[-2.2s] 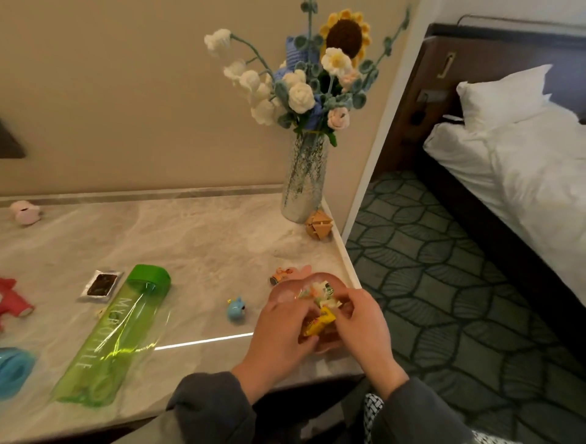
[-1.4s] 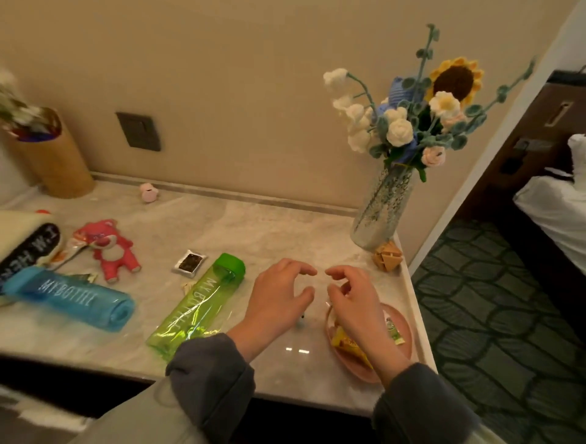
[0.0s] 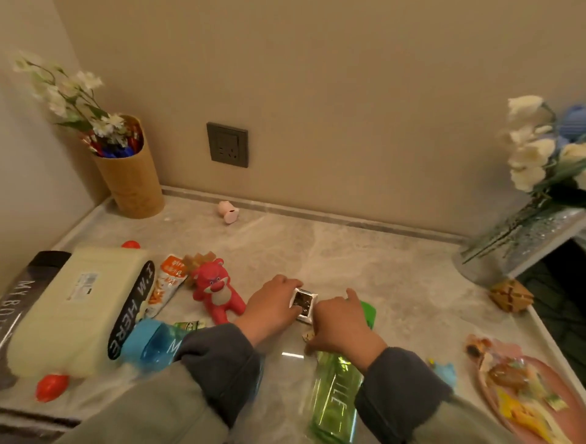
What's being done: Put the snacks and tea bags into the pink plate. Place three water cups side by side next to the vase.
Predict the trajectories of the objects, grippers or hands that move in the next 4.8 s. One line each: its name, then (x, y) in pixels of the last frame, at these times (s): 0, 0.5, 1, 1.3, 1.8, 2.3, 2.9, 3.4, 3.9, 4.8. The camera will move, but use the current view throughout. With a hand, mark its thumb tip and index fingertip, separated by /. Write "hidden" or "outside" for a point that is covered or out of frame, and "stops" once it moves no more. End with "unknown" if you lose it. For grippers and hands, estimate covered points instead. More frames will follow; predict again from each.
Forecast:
silver packet of dark tea: (303, 304) (303, 303) (393, 302) (489, 365) (542, 415) stops
small green and white packet: (309, 337) (317, 299) (423, 309) (528, 375) (558, 411) (558, 416) stops
green water bottle: (342, 380) (342, 380) (342, 380) (342, 380) (342, 380) (342, 380) (355, 364) (346, 365) (390, 287) (451, 232)
left hand: (300, 306)/(303, 280) (302, 311)/(302, 289) (394, 300)/(395, 285) (485, 359)/(498, 351) (533, 397)/(543, 364) (475, 361)/(483, 340) (373, 368)/(338, 325) (377, 371)/(343, 339) (402, 292)/(381, 254) (461, 238)/(445, 213)
right hand: (306, 345)/(319, 325) (317, 302)/(307, 298) (425, 307)/(426, 291) (528, 377)/(536, 366) (572, 413)/(563, 391) (505, 368)/(504, 345) (383, 359)/(380, 334) (364, 343)/(357, 342) (401, 273)/(405, 262) (467, 233)/(467, 216)

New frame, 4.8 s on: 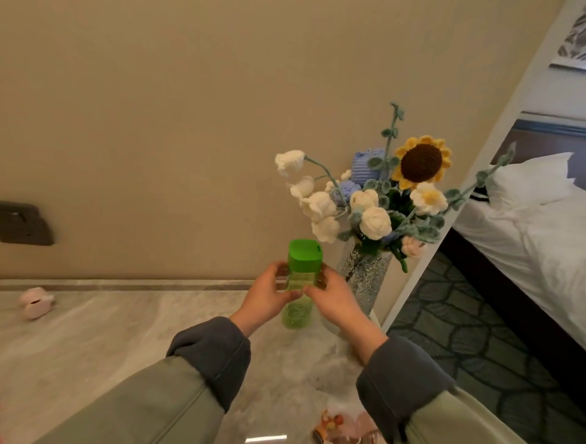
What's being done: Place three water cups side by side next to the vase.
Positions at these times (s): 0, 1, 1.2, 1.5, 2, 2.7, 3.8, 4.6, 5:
green water bottle: (301, 284) (314, 270) stops
blue water bottle: outside outside outside outside outside outside (169, 359) (276, 294) (284, 272)
left hand: (304, 292)/(290, 265) (314, 275)/(306, 250) (316, 278)/(300, 248) (304, 281)/(287, 257) (185, 315)/(181, 296) outside (127, 385)/(73, 327) (274, 309)/(264, 266) (282, 284)/(273, 246)
right hand: (304, 287)/(305, 267) (298, 316)/(302, 300) (299, 315)/(301, 301) (297, 318)/(298, 306) (218, 323)/(217, 303) outside (91, 439)/(122, 377) (274, 332)/(277, 326) (276, 318)/(277, 303)

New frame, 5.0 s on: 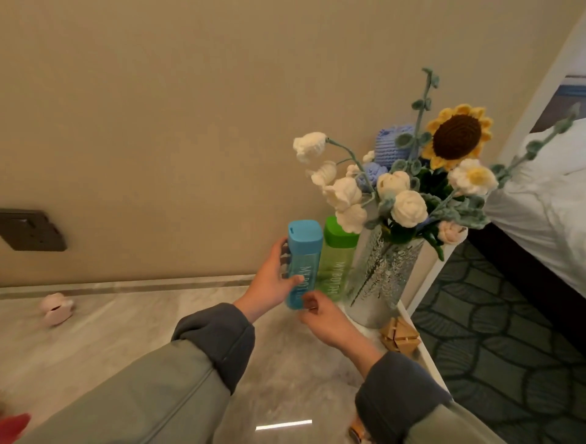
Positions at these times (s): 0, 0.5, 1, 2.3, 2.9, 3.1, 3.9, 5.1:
gray water bottle with black cap: outside outside outside outside outside outside outside (247, 307)
left hand: (303, 277)/(291, 238) (304, 271)/(296, 233) (307, 274)/(287, 230) outside outside outside outside (257, 321)/(238, 283)
right hand: (299, 313)/(299, 297) (299, 309)/(301, 294) (303, 308)/(304, 291) outside outside outside outside (257, 308)/(261, 277)

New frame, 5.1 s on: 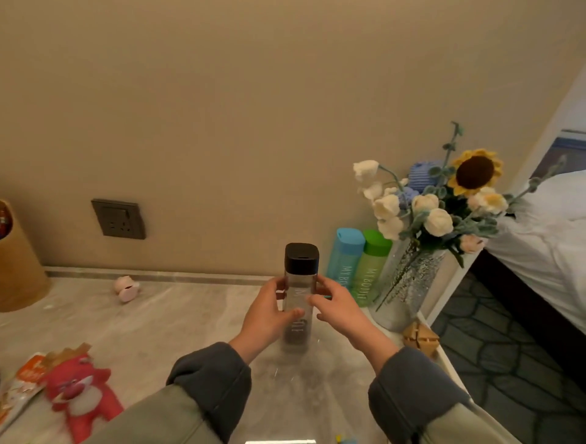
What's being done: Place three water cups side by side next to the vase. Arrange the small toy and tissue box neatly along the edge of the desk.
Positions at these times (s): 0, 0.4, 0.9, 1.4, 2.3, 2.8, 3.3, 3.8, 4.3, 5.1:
gray water bottle with black cap: (299, 295) (312, 277) (316, 265) (316, 271) stops
pink-red bear toy: (82, 396) (82, 396) (82, 396) (82, 396) (82, 396) (89, 396) (100, 385) (57, 294) (66, 289) (76, 283)
left hand: (305, 308)/(288, 276) (316, 295)/(304, 266) (320, 282)/(307, 254) (313, 282)/(295, 254) (108, 322)/(104, 301) (64, 372)/(64, 355) (73, 354)/(78, 339) (19, 269)/(30, 252) (30, 288)/(55, 279) (44, 294)/(66, 287)
right hand: (308, 296)/(309, 273) (324, 312)/(318, 301) (320, 305)/(320, 288) (319, 304)/(320, 289) (156, 321)/(151, 310) (68, 403)/(79, 355) (73, 389)/(90, 350) (19, 291)/(52, 260) (37, 285)/(63, 262) (56, 281)/(77, 258)

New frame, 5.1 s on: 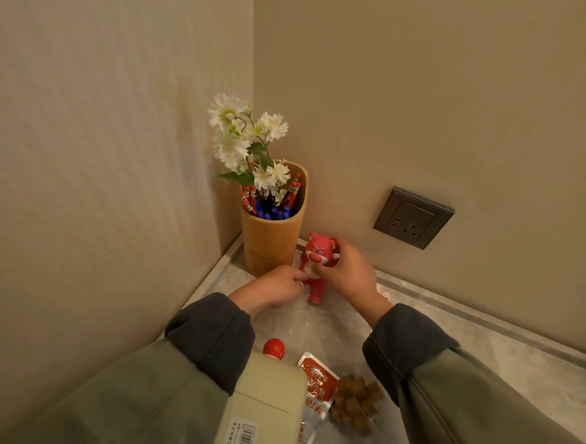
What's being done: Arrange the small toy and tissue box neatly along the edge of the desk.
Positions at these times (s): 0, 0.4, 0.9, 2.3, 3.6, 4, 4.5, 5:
small pale pink figurine: (383, 293) (378, 291) (372, 289) (348, 273) stops
spiky wooden burr puzzle: (355, 403) (355, 403) (355, 403) (355, 403) (382, 394) (422, 341) (387, 297) (373, 292)
left hand: (303, 279)/(315, 273) (330, 282)/(337, 272) (345, 297)/(347, 281) (333, 286)/(340, 273) (378, 388)/(362, 346) (405, 367)/(403, 329) (387, 323)/(387, 296) (397, 334)/(370, 302)
right hand: (308, 264)/(323, 239) (362, 280)/(370, 257) (364, 291)/(374, 280) (334, 277)/(345, 272) (365, 410)/(376, 388) (417, 363)/(435, 328) (391, 304)/(393, 290) (440, 329)/(447, 307)

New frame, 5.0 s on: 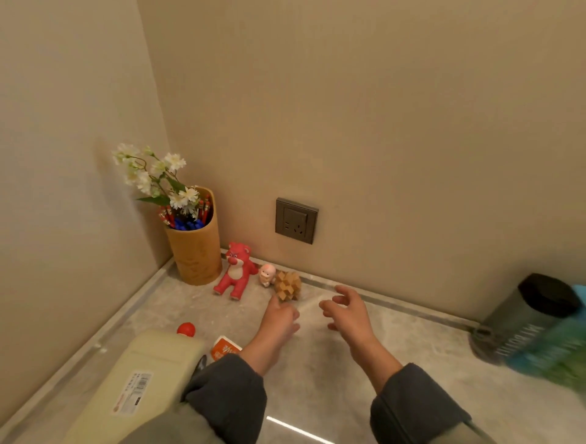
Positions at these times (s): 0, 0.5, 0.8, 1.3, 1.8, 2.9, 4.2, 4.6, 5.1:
spiky wooden burr puzzle: (287, 285) (287, 285) (287, 285) (287, 285) (287, 285) (287, 285) (300, 282) stops
faceted wooden puzzle ball: hidden outside outside outside outside (448, 365) (326, 289) stops
left hand: (293, 310)/(278, 291) (375, 387)/(378, 372) outside outside outside (437, 361)/(428, 347) (299, 295)/(287, 278) (292, 291)/(269, 274) (224, 352)/(227, 330)
right hand: (322, 301)/(334, 286) (399, 392)/(416, 370) outside outside outside (448, 376)/(452, 348) (318, 298)/(328, 274) (315, 301)/(335, 265) (241, 358)/(259, 311)

